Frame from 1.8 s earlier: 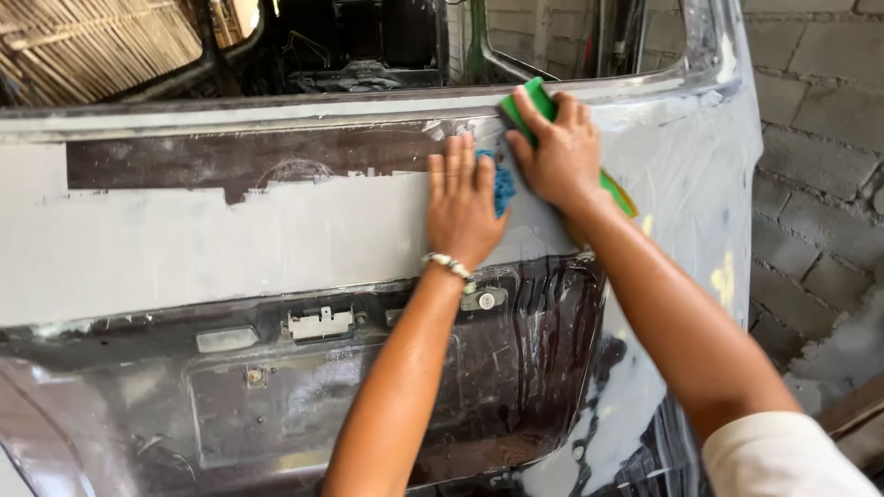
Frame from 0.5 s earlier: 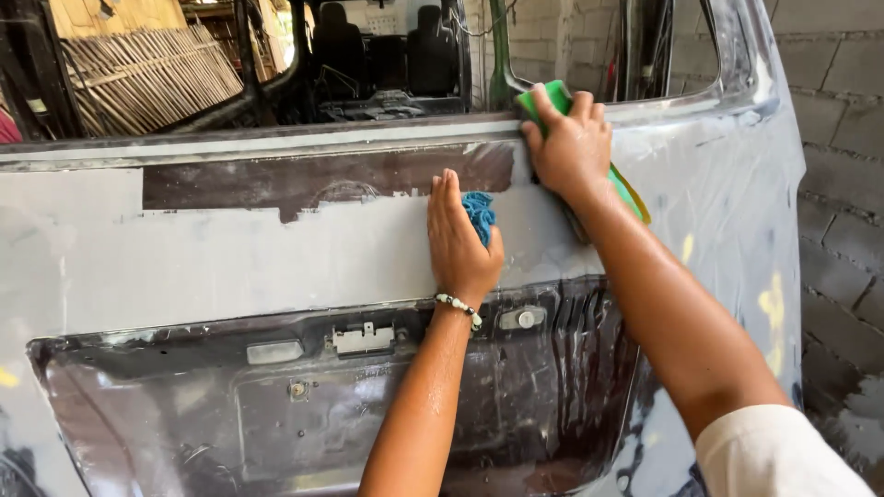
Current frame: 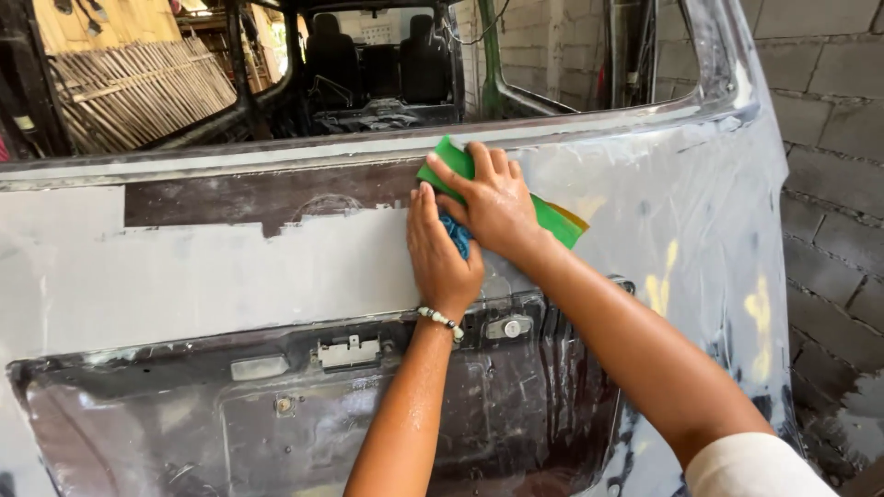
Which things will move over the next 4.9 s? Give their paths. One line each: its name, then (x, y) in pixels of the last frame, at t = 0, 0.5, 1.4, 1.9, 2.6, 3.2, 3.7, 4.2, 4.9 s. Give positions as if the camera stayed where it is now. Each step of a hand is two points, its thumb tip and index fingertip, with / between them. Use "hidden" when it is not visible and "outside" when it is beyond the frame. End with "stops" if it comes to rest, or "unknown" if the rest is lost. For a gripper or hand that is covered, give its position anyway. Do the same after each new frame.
green sanding block with sandpaper: (503, 202) (557, 164) (586, 157) (591, 182) (617, 186) (589, 270) (571, 261) (575, 262) (535, 270)
small blue cloth: (454, 235) (456, 230) (474, 232) (483, 228) (484, 232) (486, 228) (487, 234) (490, 241) (478, 238)
left hand: (469, 233)/(425, 187) (467, 235)/(425, 189) (475, 228)/(457, 186) (485, 235)/(481, 198) (486, 235)/(483, 204) (489, 232)/(484, 201) (493, 236)/(486, 203) (489, 242)/(485, 212) (483, 239)/(470, 202)
right hand: (439, 203)/(429, 160) (502, 140)/(507, 98) (530, 135)/(541, 92) (539, 160)/(548, 115) (564, 159)/(581, 117) (537, 254)/(541, 214) (522, 241)/(531, 200) (531, 229)/(549, 191) (502, 246)/(506, 207)

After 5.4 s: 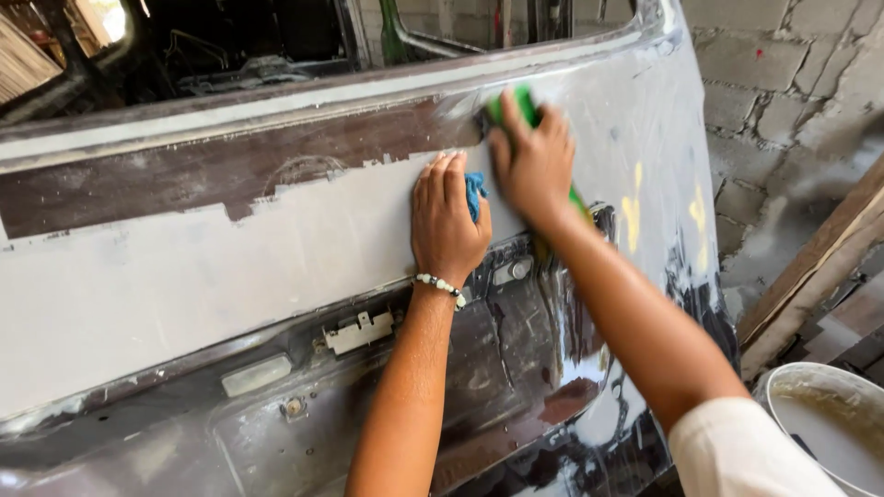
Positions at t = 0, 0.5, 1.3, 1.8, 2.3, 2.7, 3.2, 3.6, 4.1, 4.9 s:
green sanding block with sandpaper: (540, 163) (550, 148) (581, 188) (611, 162) (619, 186) (633, 190) (613, 210) (607, 177) (568, 217) (548, 213)
small blue cloth: (474, 193) (481, 193) (492, 208) (497, 203) (499, 209) (498, 207) (499, 205) (501, 205) stops
left hand: (479, 190)/(463, 151) (485, 193)/(472, 154) (498, 203)/(489, 165) (499, 210)/(490, 171) (500, 210)/(492, 170) (498, 208)/(491, 168) (501, 207)/(492, 168) (504, 207)/(493, 175) (503, 206)/(494, 170) (499, 197)/(490, 146)
right hand: (496, 136)/(507, 93) (503, 125)/(518, 78) (537, 160)/(550, 120) (571, 132)/(590, 94) (585, 156)/(605, 119) (601, 154)/(621, 119) (572, 188)/(587, 150) (563, 148)/(580, 107) (515, 208)/(522, 163) (510, 196)/(504, 152)

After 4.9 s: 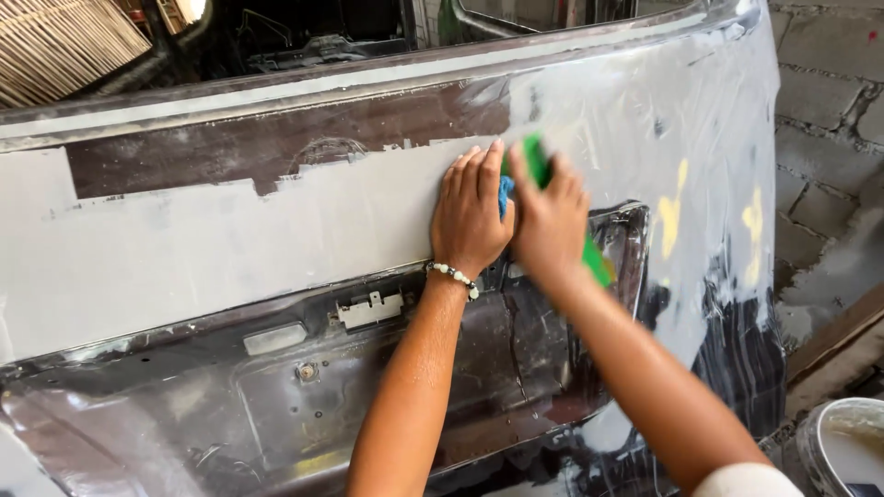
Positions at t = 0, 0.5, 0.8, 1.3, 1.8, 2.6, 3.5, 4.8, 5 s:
green sanding block with sandpaper: (557, 214) (566, 237) (620, 156) (790, 449) outside outside hidden (867, 395) (811, 274)
small blue cloth: (504, 195) (503, 200) (506, 197) (513, 202) (572, 211) outside outside (862, 380) (691, 165)
left hand: (506, 193)/(497, 141) (506, 195)/(495, 143) (511, 198)/(503, 148) (518, 200)/(510, 157) (573, 216)/(575, 178) outside outside (850, 345)/(846, 351) (702, 162)/(691, 142)
right hand: (521, 193)/(516, 148) (520, 211)/(523, 169) (589, 114)/(621, 72) (756, 387)/(784, 353) outside outside/(873, 462) (831, 476)/(811, 487) (863, 369)/(837, 369) (774, 264)/(785, 218)

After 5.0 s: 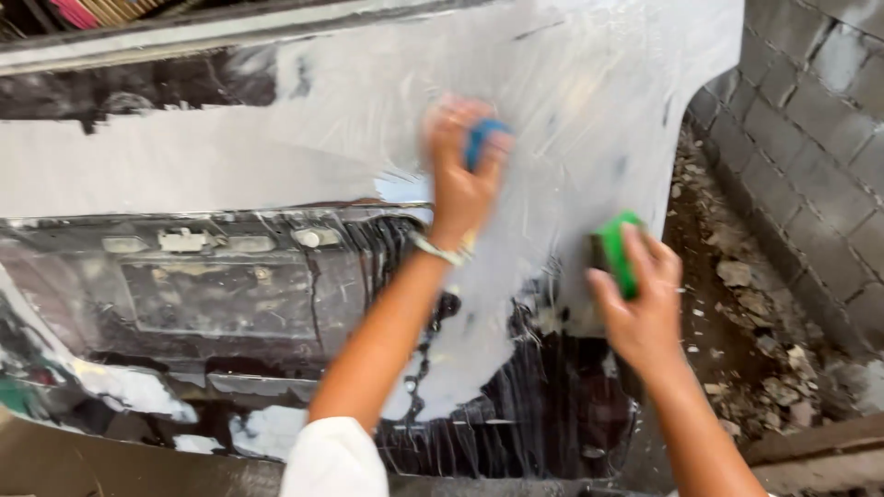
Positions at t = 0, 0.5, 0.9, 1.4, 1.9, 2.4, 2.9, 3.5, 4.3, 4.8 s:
green sanding block with sandpaper: (628, 297) (578, 264) (584, 275) (558, 257) (566, 263) (580, 267) (583, 272) (606, 308) (600, 322) (595, 359)
small blue cloth: (483, 141) (532, 6) (501, 51) (462, 108) (586, 76) (617, 139) (407, 176) (709, 184) (584, 196) (679, 252)
left hand: (500, 139)/(484, 114) (544, 7)/outside unknown
right hand: (593, 274)/(628, 223) (526, 253)/(545, 214) (540, 257)/(555, 228) (514, 253)/(534, 214) (525, 257)/(544, 216) (542, 259)/(564, 223) (544, 261)/(565, 225) (567, 300)/(588, 266) (569, 304)/(604, 275) (559, 344)/(588, 311)

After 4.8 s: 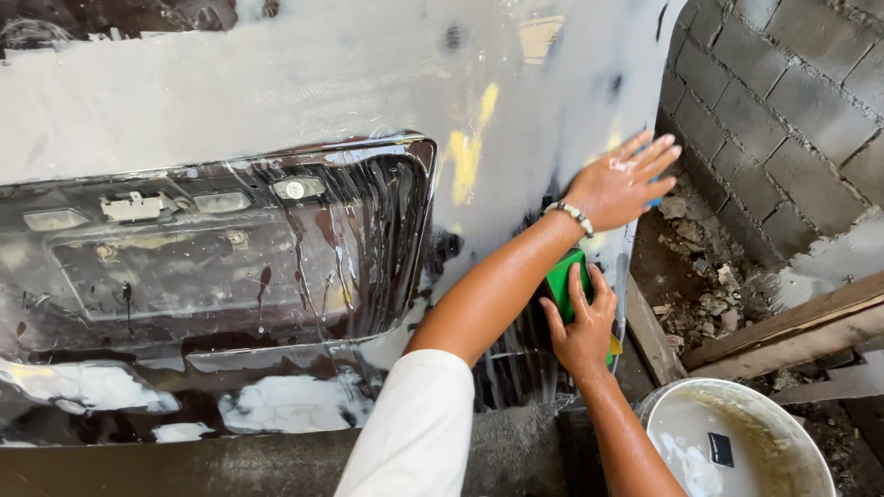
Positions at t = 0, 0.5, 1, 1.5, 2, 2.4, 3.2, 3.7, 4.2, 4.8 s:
green sanding block with sandpaper: (583, 312) (557, 337) (313, 355) outside outside outside outside outside outside (15, 461)
small blue cloth: (653, 197) (548, 282) (273, 331) outside outside outside outside outside outside outside
left hand: (646, 201)/(672, 174) (543, 311)/(564, 287) (313, 337)/(275, 305) outside outside outside outside (3, 494)/(90, 448) (93, 456)/(92, 455) (46, 424)/(78, 405)
right hand: (544, 301)/(573, 265) (526, 324)/(551, 293) (312, 357)/(315, 310) outside outside outside outside outside outside outside/(13, 438)

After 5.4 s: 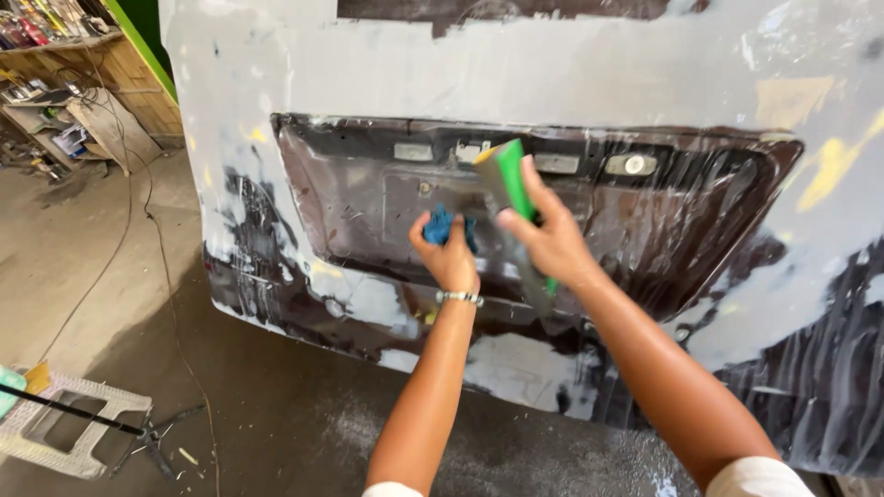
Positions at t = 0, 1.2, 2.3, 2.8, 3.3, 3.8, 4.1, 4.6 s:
green sanding block with sandpaper: (525, 232) (667, 90) (575, 90) (356, 115) (366, 111) (332, 78) (311, 74) (296, 69)
small blue cloth: (446, 229) (416, 41) (434, 109) (287, 142) (285, 168) stops
left hand: (457, 217)/(430, 214) (429, 52)/(416, 16) (445, 122)/(441, 81) (302, 150)/(279, 123) (300, 170)/(282, 153) (296, 164)/(281, 151) (292, 161)/(272, 144) (287, 163)/(273, 152)
right hand: (502, 217)/(531, 155) (646, 90)/(668, 80) (543, 136)/(553, 98) (317, 140)/(302, 111) (336, 136)/(321, 109) (302, 94)/(289, 64) (278, 95)/(262, 64) (266, 79)/(253, 46)

